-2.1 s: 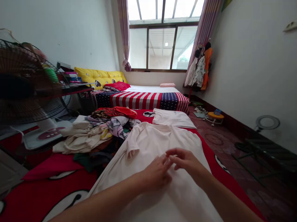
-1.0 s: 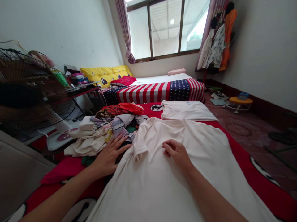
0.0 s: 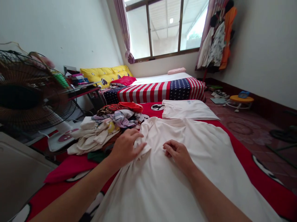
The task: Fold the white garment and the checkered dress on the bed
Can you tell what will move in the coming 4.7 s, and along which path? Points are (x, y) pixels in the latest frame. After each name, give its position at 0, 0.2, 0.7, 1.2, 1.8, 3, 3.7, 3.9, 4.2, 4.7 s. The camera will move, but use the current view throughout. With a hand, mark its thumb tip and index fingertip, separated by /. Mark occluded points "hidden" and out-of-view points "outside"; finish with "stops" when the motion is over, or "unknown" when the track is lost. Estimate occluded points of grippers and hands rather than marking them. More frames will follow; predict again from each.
white T-shirt: (167, 170) (168, 169) (168, 169) (168, 170) (171, 167) (178, 161) (168, 167) (169, 167) (179, 167) (179, 169)
left hand: (144, 143)/(145, 137) (146, 152)/(149, 148) (111, 130)/(113, 125) (139, 131)/(143, 126) (142, 118)/(142, 117) (156, 131)/(148, 125) stops
right hand: (164, 144)/(164, 148) (165, 145)/(165, 148) (165, 145)/(165, 148) (165, 146)/(164, 148) (165, 145)/(164, 149) (219, 134)/(221, 134) (198, 144)/(194, 135) (200, 140)/(198, 141) (235, 132)/(234, 132) (232, 142)/(236, 145)

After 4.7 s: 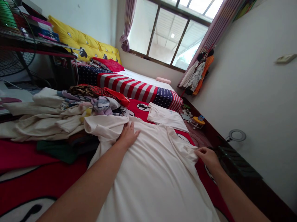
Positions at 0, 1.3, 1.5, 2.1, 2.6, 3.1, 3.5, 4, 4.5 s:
white T-shirt: (151, 170) (155, 166) (154, 165) (152, 163) (148, 161) (150, 172) stops
left hand: (139, 130)/(133, 122) (145, 131)/(143, 123) (144, 128)/(145, 126) (144, 127)/(146, 126) (141, 124)/(145, 122) (145, 134)/(143, 127) (145, 135)/(143, 127) (145, 135)/(143, 127) (146, 133)/(146, 130)
right hand: (196, 152)/(197, 154) (191, 138)/(191, 137) (184, 131)/(183, 128) (171, 127)/(173, 124) (142, 119)/(142, 119) (149, 122)/(148, 119) (178, 133)/(180, 135) (178, 131)/(182, 132) (193, 194)/(190, 175)

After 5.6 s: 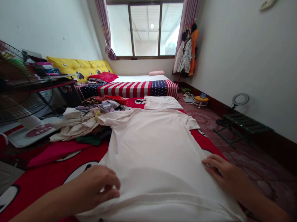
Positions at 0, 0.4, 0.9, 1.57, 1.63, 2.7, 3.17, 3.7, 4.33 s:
white T-shirt: (155, 154) (155, 154) (155, 154) (155, 154) (155, 154) (150, 146) (151, 146) (156, 147) (151, 151)
left hand: (119, 191)/(118, 192) (157, 137)/(156, 127) unknown
right hand: (206, 165)/(202, 163) (198, 150)/(193, 141) (188, 137)/(186, 132) (163, 129)/(165, 123) (163, 128)/(166, 123) unknown

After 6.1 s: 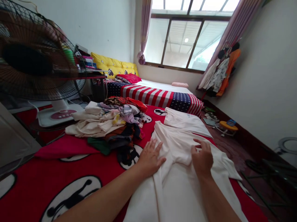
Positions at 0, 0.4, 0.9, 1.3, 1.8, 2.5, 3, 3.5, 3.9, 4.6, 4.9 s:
white T-shirt: (183, 170) (181, 162) (178, 157) (181, 167) (181, 167) (181, 164) (175, 158) (176, 175) (186, 187) (192, 200) (190, 197)
left hand: (165, 159)/(163, 143) (166, 159)/(163, 144) (167, 160)/(163, 142) (163, 151)/(159, 139) (161, 148)/(163, 148) (161, 154)/(167, 152) (149, 142)/(153, 139) (149, 143)/(153, 141) (153, 148)/(157, 147) (144, 202)/(137, 207) (140, 217)/(140, 208)
right hand: (195, 146)/(194, 139) (160, 123)/(161, 121) (164, 121)/(164, 124) (172, 137)/(177, 141) (187, 142)/(187, 142) (165, 126)/(168, 125) (159, 120)/(160, 123) (175, 146)/(174, 145) (172, 204)/(169, 206) (167, 207)/(155, 204) (155, 204)/(152, 205)

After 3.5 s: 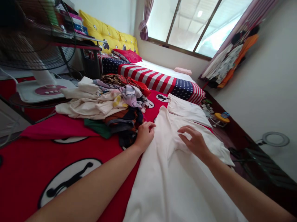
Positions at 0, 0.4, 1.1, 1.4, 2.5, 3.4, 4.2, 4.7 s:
white T-shirt: (179, 160) (189, 173) (195, 185) (192, 181) (178, 163) (175, 168) (178, 176) (166, 165)
left hand: (152, 128)/(156, 127) (157, 135)/(161, 134) (149, 186)/(143, 190) (144, 197)/(144, 189) (182, 153)/(184, 143) (176, 130)/(170, 121) (180, 139)/(178, 133) (176, 119)/(175, 118)
right hand: (180, 133)/(178, 133) (174, 186)/(172, 187) (170, 188)/(159, 186) (159, 186)/(155, 187) (231, 163)/(230, 163) (205, 145)/(200, 139) outside unknown

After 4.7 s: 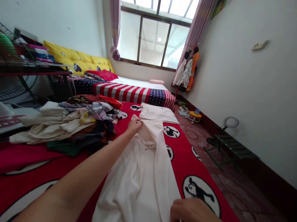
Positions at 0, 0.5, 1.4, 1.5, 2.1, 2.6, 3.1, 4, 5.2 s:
white T-shirt: (142, 166) (145, 158) (144, 157) (143, 158) (146, 160) (144, 162) (144, 161) (145, 161) (142, 180)
left hand: (143, 122)/(143, 122) (144, 132)/(145, 125) (144, 135)/(147, 126) (140, 137)/(145, 130) (141, 130)/(143, 128) (136, 128)/(138, 126) (137, 129)/(138, 126) (134, 130)/(138, 130) (110, 201)/(112, 201)

